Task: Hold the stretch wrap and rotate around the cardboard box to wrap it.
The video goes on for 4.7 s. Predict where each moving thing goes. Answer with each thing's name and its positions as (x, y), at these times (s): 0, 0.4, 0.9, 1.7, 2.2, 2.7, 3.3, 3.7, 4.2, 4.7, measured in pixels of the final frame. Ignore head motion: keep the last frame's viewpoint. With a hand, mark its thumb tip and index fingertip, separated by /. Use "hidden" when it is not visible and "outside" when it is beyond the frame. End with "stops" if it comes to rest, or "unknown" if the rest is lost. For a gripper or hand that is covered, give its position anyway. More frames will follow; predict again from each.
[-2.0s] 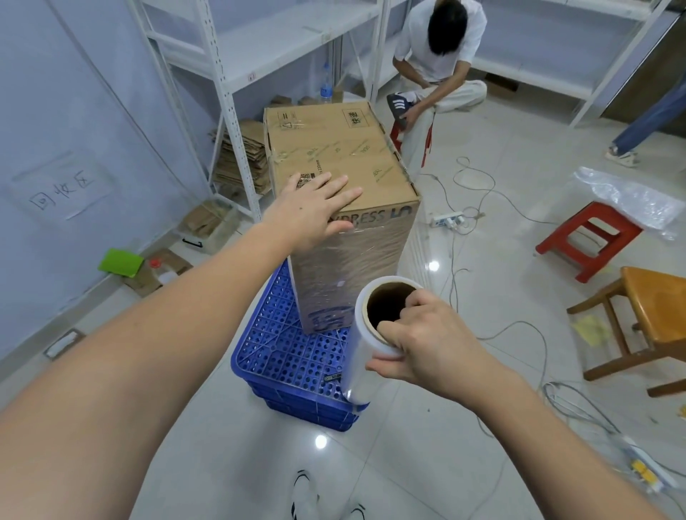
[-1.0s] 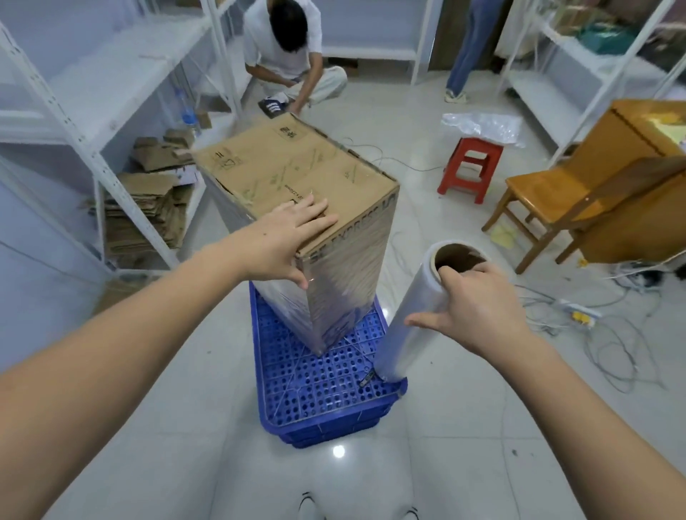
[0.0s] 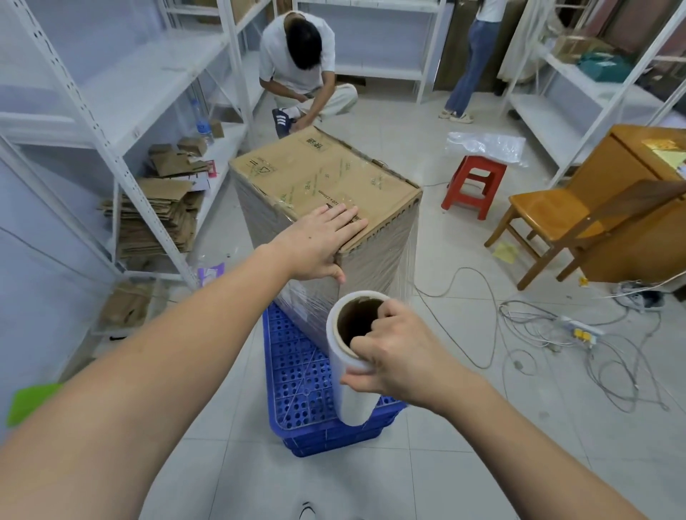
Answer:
roll of clear stretch wrap: (357, 359) (355, 363) (341, 344) (254, 354) (249, 378) (248, 382) (189, 330) (168, 302) (157, 296) (155, 267)
tall cardboard box: (330, 236) (321, 237) (298, 225) (305, 240) (298, 246) (288, 251) (288, 244) (286, 245) (278, 240) (247, 209)
left hand: (349, 281)/(364, 215) (347, 284)/(363, 217) (330, 278)/(362, 221) (369, 295)/(397, 236) (355, 308)/(389, 246) (281, 259)/(326, 216) (291, 251)/(327, 208) (292, 254)/(325, 210) (277, 254)/(318, 209) (214, 223)/(272, 209)
right hand: (345, 368)/(378, 359) (359, 388)/(365, 374) (340, 347)/(347, 337) (248, 358)/(267, 367) (237, 392)/(255, 394) (224, 368)/(258, 380) (188, 338)/(183, 344) (162, 309)/(168, 312) (156, 278)/(163, 282) (174, 245)/(157, 267)

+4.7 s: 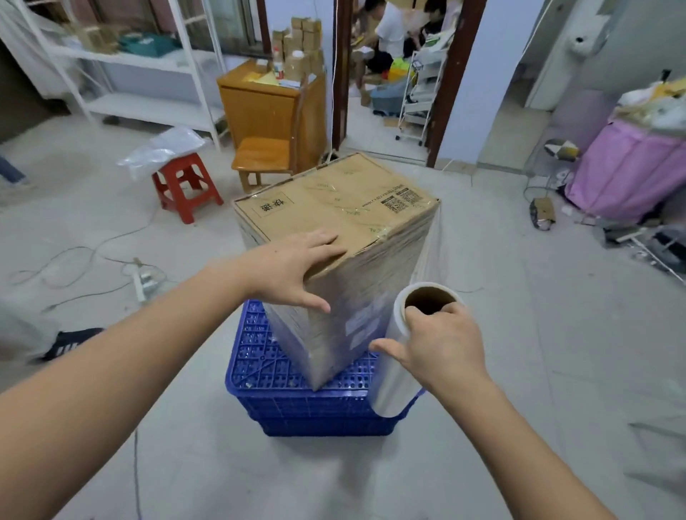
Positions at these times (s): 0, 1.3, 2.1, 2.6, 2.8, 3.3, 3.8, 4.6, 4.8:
roll of clear stretch wrap: (409, 348) (383, 378) (334, 369) (321, 369) (325, 376) (311, 383) (249, 380) (227, 336) (232, 337)
tall cardboard box: (334, 263) (333, 265) (313, 257) (292, 251) (286, 251) (293, 256) (288, 259) (279, 243) (279, 245)
left hand: (331, 305)/(345, 240) (315, 311)/(333, 250) (310, 311)/(331, 252) (308, 303)/(341, 248) (306, 303)/(343, 249) (320, 305)/(354, 243) (316, 304)/(345, 242) (272, 271)/(312, 234) (277, 270)/(315, 233)
right hand: (370, 339)/(419, 337) (374, 388)/(405, 374) (333, 406)/(345, 383) (304, 354)/(334, 370) (323, 354)/(341, 367) (304, 370)/(331, 385) (245, 388)/(267, 385) (214, 357)/(226, 345) (227, 370)/(232, 340)

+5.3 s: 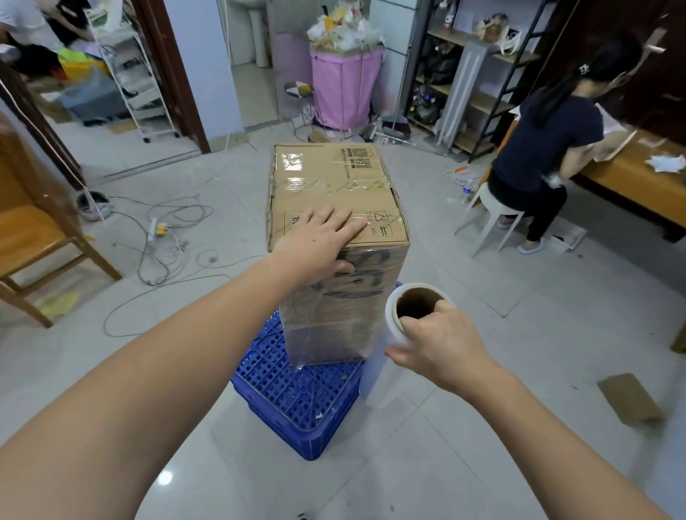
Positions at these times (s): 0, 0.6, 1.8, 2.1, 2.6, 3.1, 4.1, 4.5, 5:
roll of clear stretch wrap: (399, 339) (344, 357) (312, 343) (294, 342) (233, 369) (234, 372) (198, 337) (168, 320) (174, 347)
tall cardboard box: (336, 250) (332, 251) (298, 244) (298, 243) (300, 254) (295, 256) (274, 231) (270, 232) (266, 237)
left hand: (355, 265)/(364, 213) (349, 269)/(360, 216) (273, 292)/(316, 232) (278, 285)/(316, 231) (278, 295)/(316, 242) (274, 298)/(311, 245) (263, 289)/(316, 247) (264, 295)/(315, 252) (264, 296)/(318, 251)
right hand: (389, 351)/(419, 341) (330, 381)/(350, 361) (284, 307)/(329, 329) (285, 323)/(313, 344) (216, 379)/(248, 388) (205, 370)/(244, 341) (206, 327)/(203, 339) (165, 321)/(164, 316) (182, 319)/(183, 347)

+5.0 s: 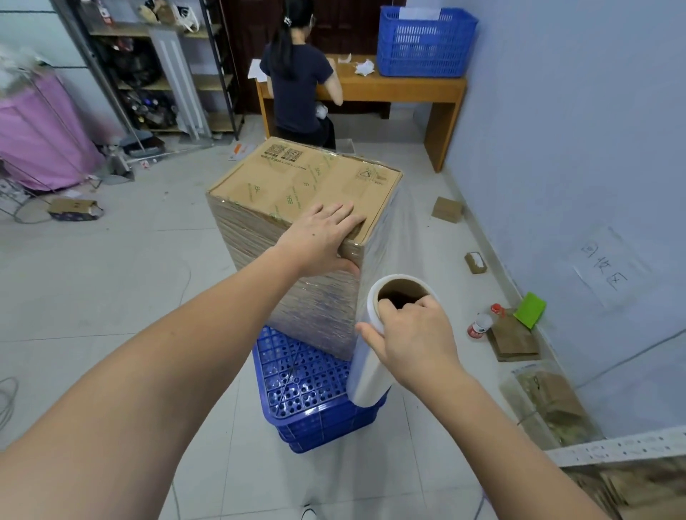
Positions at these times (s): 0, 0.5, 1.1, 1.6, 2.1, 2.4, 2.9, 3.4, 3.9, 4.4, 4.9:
roll of clear stretch wrap: (384, 341) (367, 336) (343, 331) (272, 328) (273, 328) (273, 329) (243, 306) (238, 318) (195, 326) (185, 329) (198, 312)
tall cardboard box: (309, 240) (292, 235) (288, 232) (292, 238) (290, 238) (286, 239) (264, 230) (262, 228) (264, 234) (265, 237) (244, 213)
left hand: (361, 272)/(360, 212) (347, 273)/(360, 209) (334, 244)/(337, 201) (344, 250)/(344, 205) (290, 248)/(317, 205) (254, 240)/(271, 194) (254, 233)/(272, 192) (255, 233)/(272, 192) (259, 236)/(275, 194) (257, 238)/(273, 195) (216, 235)/(259, 199)
right hand: (360, 326)/(392, 331) (337, 315)/(381, 316) (341, 317)/(370, 333) (261, 349)/(279, 343) (250, 319)/(282, 324) (271, 314)/(288, 330) (238, 274)/(258, 296) (240, 290)/(257, 314) (194, 338)/(190, 326) (192, 328)/(186, 314) (218, 296)/(218, 303)

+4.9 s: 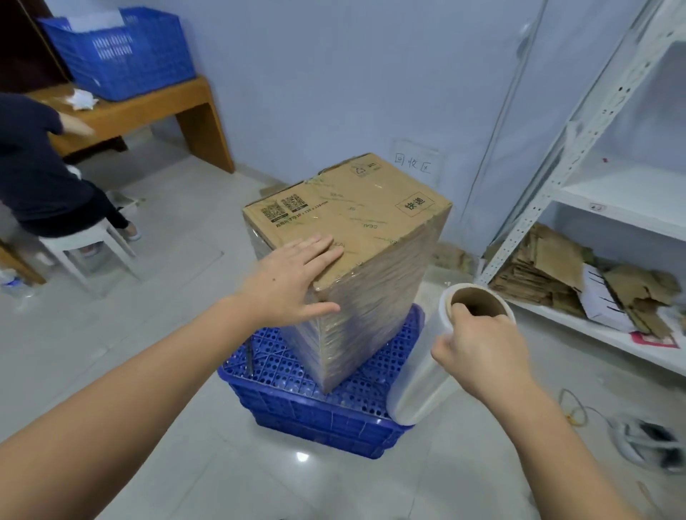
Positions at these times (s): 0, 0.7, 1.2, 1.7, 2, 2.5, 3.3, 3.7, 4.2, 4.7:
roll of clear stretch wrap: (443, 354) (381, 376) (360, 391) (348, 396) (334, 377) (330, 386) (255, 380) (252, 367) (249, 357) (209, 335)
tall cardboard box: (345, 264) (338, 267) (341, 277) (326, 276) (316, 260) (309, 260) (310, 264) (304, 258) (301, 251) (304, 258)
left hand: (341, 304)/(339, 244) (350, 321)/(355, 259) (352, 324)/(358, 257) (338, 319)/(358, 254) (327, 306)/(364, 255) (324, 305)/(360, 255) (329, 310)/(363, 258) (316, 309)/(358, 259) (290, 270)/(337, 246) (301, 274)/(345, 249)
right hand: (441, 326)/(456, 326) (383, 372)/(421, 383) (338, 393)/(361, 370) (343, 384)/(361, 380) (319, 347)/(351, 376) (326, 359)/(354, 386) (238, 372)/(261, 378) (251, 339)/(272, 369) (258, 329)/(264, 371) (197, 340)/(209, 355)

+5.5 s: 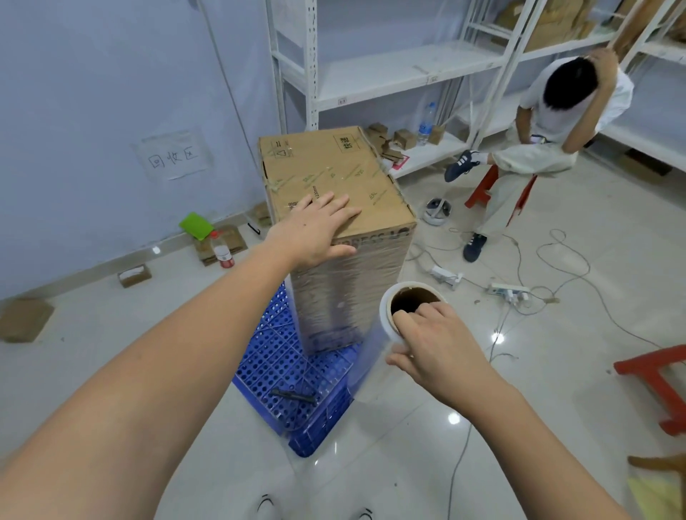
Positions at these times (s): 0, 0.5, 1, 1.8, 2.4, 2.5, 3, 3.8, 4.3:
roll of clear stretch wrap: (390, 339) (359, 333) (372, 348) (319, 372) (326, 373) (323, 367) (262, 340) (193, 320) (184, 308)
tall cardboard box: (336, 236) (307, 229) (302, 232) (308, 236) (299, 227) (294, 224) (277, 214) (268, 221) (264, 215)
left hand: (357, 247)/(357, 202) (343, 250)/(337, 216) (292, 285)/(339, 216) (296, 281)/(341, 212) (292, 281)/(330, 215) (290, 279)/(327, 217) (294, 281)/(328, 220) (285, 268)/(329, 230) (266, 234)/(310, 210)
right hand: (388, 358)/(405, 339) (352, 315)/(380, 324) (365, 319)/(401, 339) (316, 406)/(325, 386) (328, 354)/(347, 367) (314, 338)/(350, 365) (269, 336)/(277, 351) (190, 321)/(200, 322) (199, 288)/(207, 296)

